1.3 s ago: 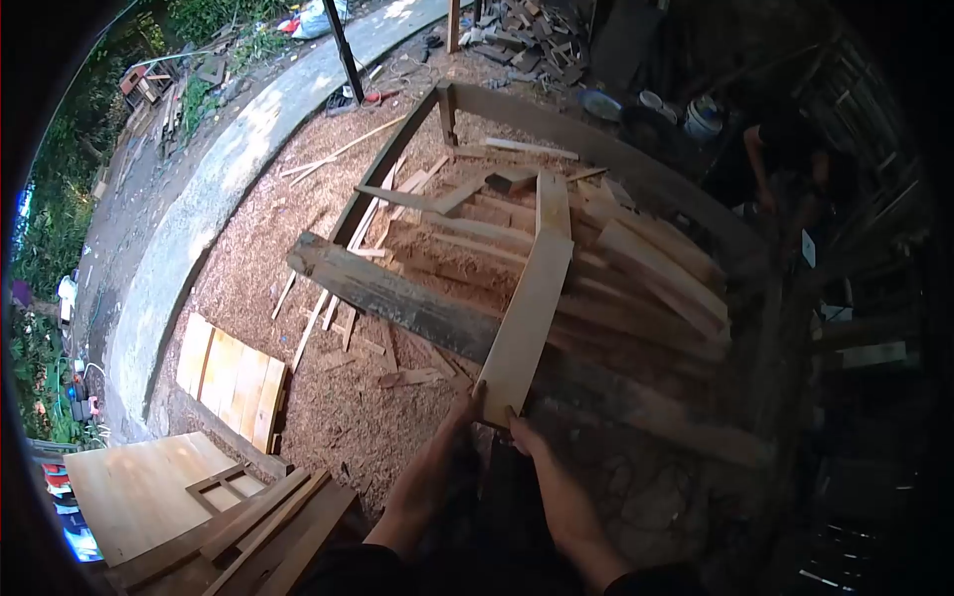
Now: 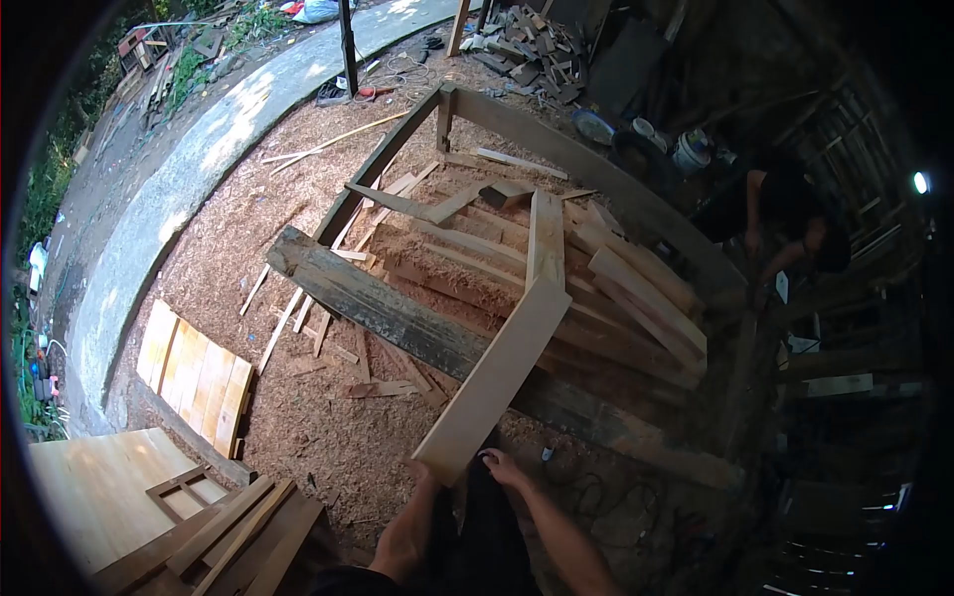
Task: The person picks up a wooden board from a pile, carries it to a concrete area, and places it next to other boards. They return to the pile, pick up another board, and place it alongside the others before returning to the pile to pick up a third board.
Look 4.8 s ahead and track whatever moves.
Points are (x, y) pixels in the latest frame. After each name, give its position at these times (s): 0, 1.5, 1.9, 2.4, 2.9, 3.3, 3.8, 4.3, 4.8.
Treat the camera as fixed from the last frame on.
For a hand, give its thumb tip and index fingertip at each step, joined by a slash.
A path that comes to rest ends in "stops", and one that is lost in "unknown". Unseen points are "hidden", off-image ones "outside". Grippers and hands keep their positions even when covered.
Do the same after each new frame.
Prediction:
pale smooth wooden board: (495, 381) (489, 401) (432, 445) (306, 481) (234, 448) (179, 384) (155, 320) (149, 268) (141, 225)
left hand: (399, 454)/(421, 461) (360, 412)/(373, 431) (305, 494)/(326, 502) (231, 543)/(254, 546) (200, 528)/(226, 537) (132, 445)/(153, 459) (108, 366)/(124, 381) (105, 313)/(118, 331) (103, 274)/(115, 292)
right hand: (485, 457)/(486, 448) (572, 318)/(580, 324) (491, 310)/(506, 314) (354, 349)/(381, 347) (280, 318)/(310, 319) (217, 265)/(248, 268) (193, 223)/(224, 232) (189, 188)/(213, 193) (176, 152)/(196, 155)

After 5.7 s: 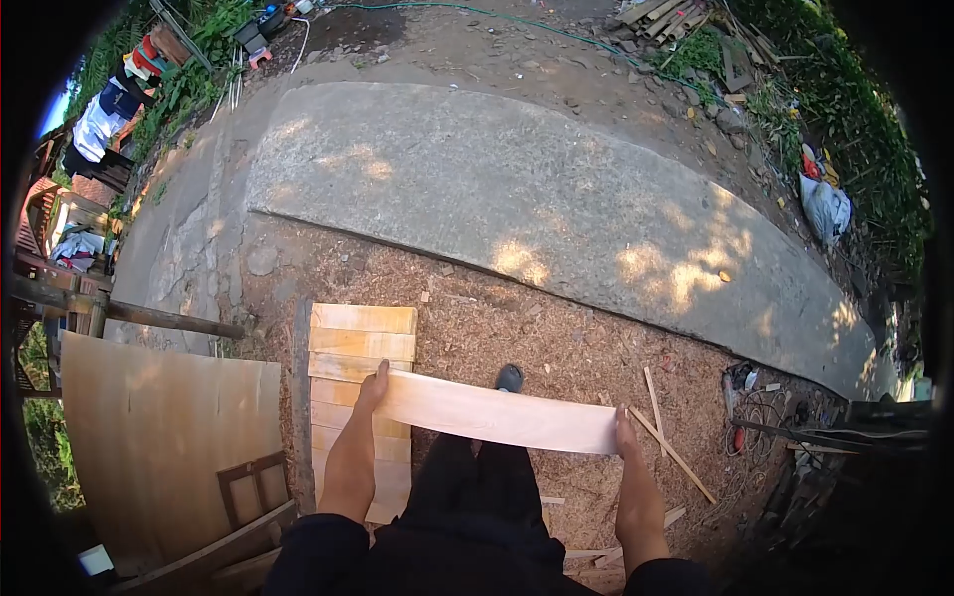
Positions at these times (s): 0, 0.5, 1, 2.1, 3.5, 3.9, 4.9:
pale smooth wooden board: (498, 417) (503, 364) (492, 341) (484, 324) (481, 326) (508, 361) (508, 361)
left hand: (384, 361)/(379, 382) (425, 323)/(420, 338) (428, 315)/(421, 329) (468, 331)/(462, 308) (461, 338)/(464, 309) (439, 387)/(435, 390) (509, 375)/(507, 377)

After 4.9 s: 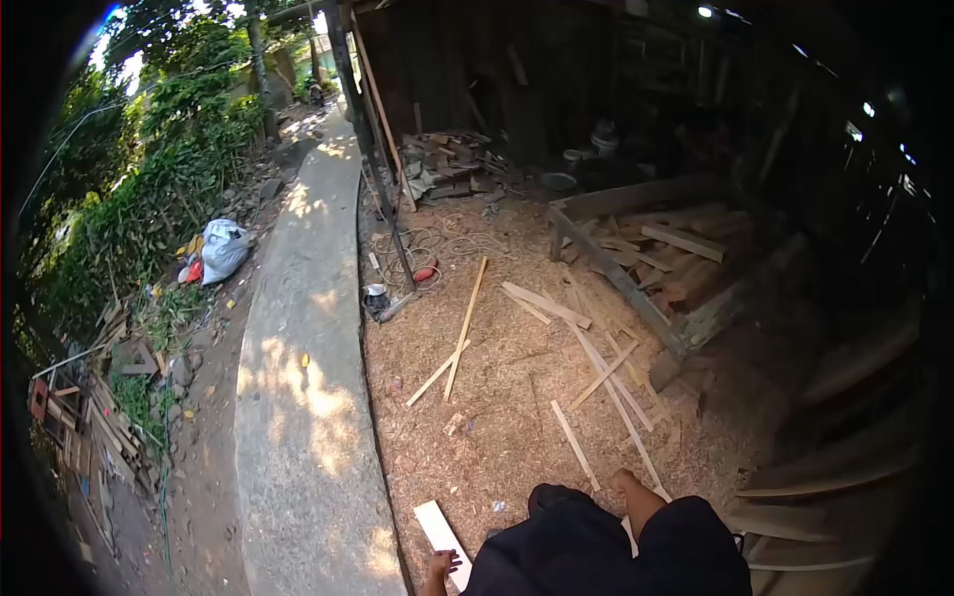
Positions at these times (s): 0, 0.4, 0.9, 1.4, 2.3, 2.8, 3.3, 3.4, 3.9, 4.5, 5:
left hand: (451, 551)/(455, 550) (486, 470)/(483, 472) (460, 416)/(458, 421) (486, 308)/(483, 311) (490, 212)/(487, 214) (522, 171)/(521, 172) (557, 177)/(556, 179) (557, 175)/(556, 177) (591, 179)/(591, 180) (620, 176)/(618, 178) (628, 177)/(625, 180)
right hand: (610, 483)/(616, 485) (622, 474)/(624, 478) (614, 425)/(614, 431) (579, 380)/(591, 386) (566, 253)/(572, 262) (549, 226)/(552, 239) (528, 226)/(524, 231) (526, 217)/(523, 226) (539, 213)/(535, 221) (573, 185)/(567, 192) (594, 182)/(590, 190)

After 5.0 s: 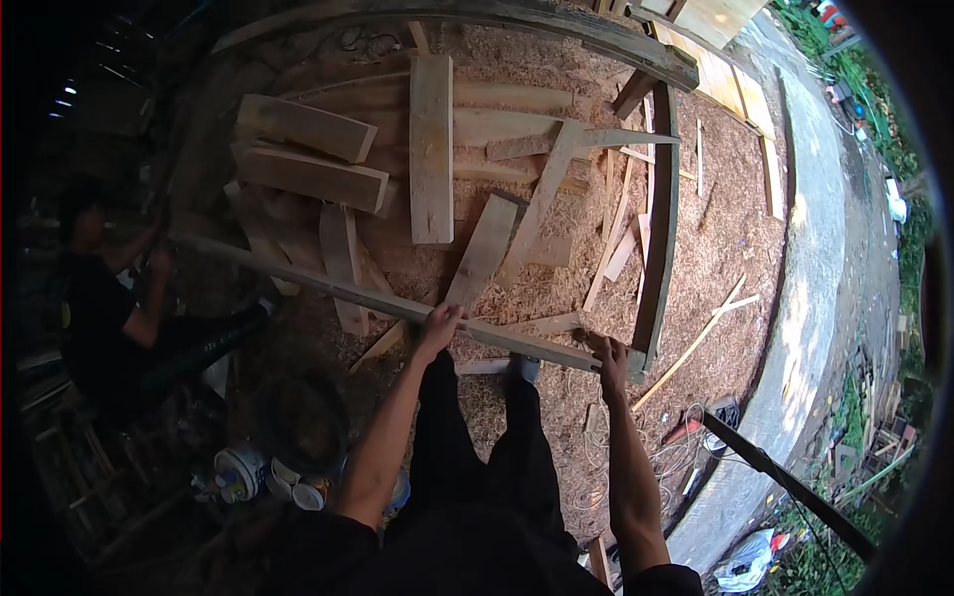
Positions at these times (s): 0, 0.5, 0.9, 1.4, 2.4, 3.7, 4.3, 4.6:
pinkish wooden board with knots: (481, 253) (481, 253) (481, 253) (488, 252) (484, 234) (559, 249) (474, 354) (478, 399)
left hand: (460, 307)/(463, 311) (452, 228)/(446, 232) (491, 201)/(482, 198) (505, 191)/(493, 191) (460, 170)/(463, 189) (306, 208)/(344, 204) (284, 208)/(325, 210) (297, 255)/(334, 258)
right hand: (608, 340)/(606, 338) (523, 264)/(551, 258) (507, 226)/(532, 220) (506, 219)/(529, 208) (471, 227)/(514, 201) (779, 404)/(778, 398) (622, 499)/(599, 475) (595, 547)/(581, 528)

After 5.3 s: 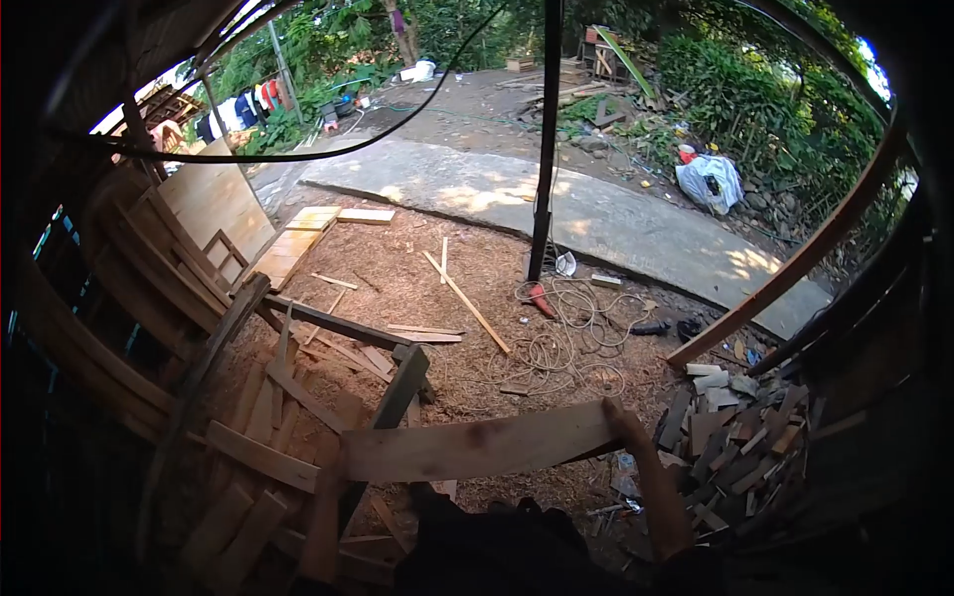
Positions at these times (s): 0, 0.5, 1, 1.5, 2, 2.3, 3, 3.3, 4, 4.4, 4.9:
pinkish wooden board with knots: (483, 447) (571, 409) (620, 322) (644, 277) (668, 233) (661, 211) (640, 165) (630, 138) (562, 117) (532, 117) (480, 101)
left hand: (334, 442)/(354, 449) (455, 362)/(460, 380) (513, 286)/(515, 312) (555, 250)/(554, 275) (594, 214)/(594, 231) (591, 197)/(591, 211) (590, 158)/(592, 172) (592, 145)/(596, 158) (546, 126)/(548, 138) (516, 130)/(520, 141) (470, 111)/(475, 122)
right hand: (608, 401)/(608, 417) (685, 399)/(681, 422) (716, 314)/(714, 338) (713, 267)/(710, 287) (722, 225)/(718, 240) (716, 203)/(712, 217) (676, 157)/(675, 169) (649, 119)/(651, 130) (563, 97)/(566, 106) (533, 96)/(535, 105) (478, 83)/(481, 91)

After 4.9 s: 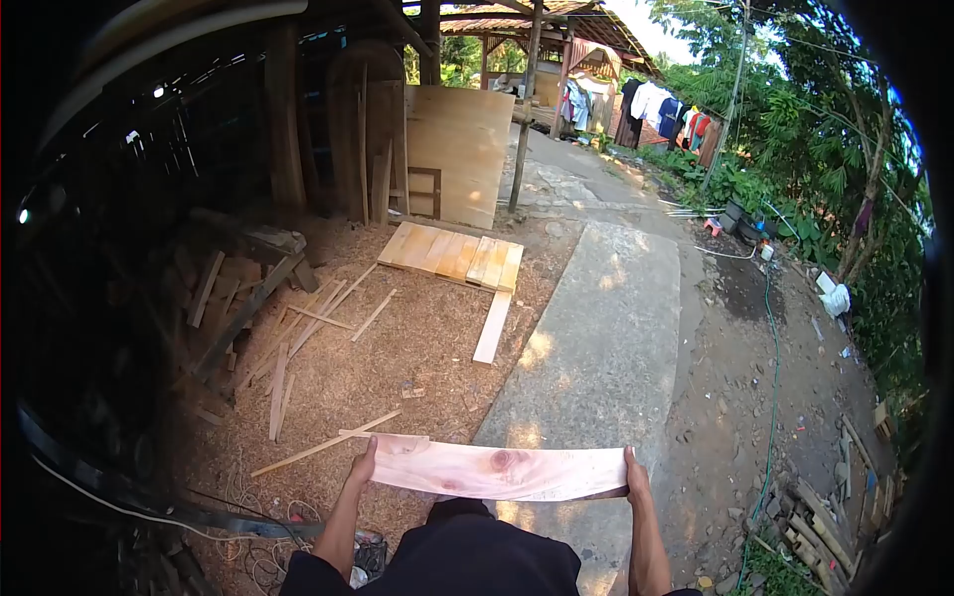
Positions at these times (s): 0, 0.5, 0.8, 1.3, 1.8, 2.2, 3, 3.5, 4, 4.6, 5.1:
pinkish wooden board with knots: (498, 472) (569, 394) (602, 343) (601, 272) (565, 238) (545, 226) (537, 230) (512, 250) (486, 282) (478, 309) (476, 315)
left hand: (373, 440)/(382, 456) (468, 359)/(467, 379) (506, 322)/(505, 343) (533, 261)/(532, 283) (514, 255)/(518, 277) (519, 248)/(522, 273) (526, 261)/(534, 277) (496, 282)/(506, 296) (470, 313)/(476, 323) (460, 341)/(464, 352) (462, 350)/(459, 355)
right hand: (628, 450)/(616, 466) (669, 384)/(655, 397) (687, 326)/(678, 343) (655, 253)/(653, 268) (592, 203)/(595, 215) (552, 188)/(554, 200) (532, 193)/(536, 203) (511, 214)/(515, 224) (488, 248)/(491, 255) (481, 276)/(484, 280) (485, 286)/(486, 285)

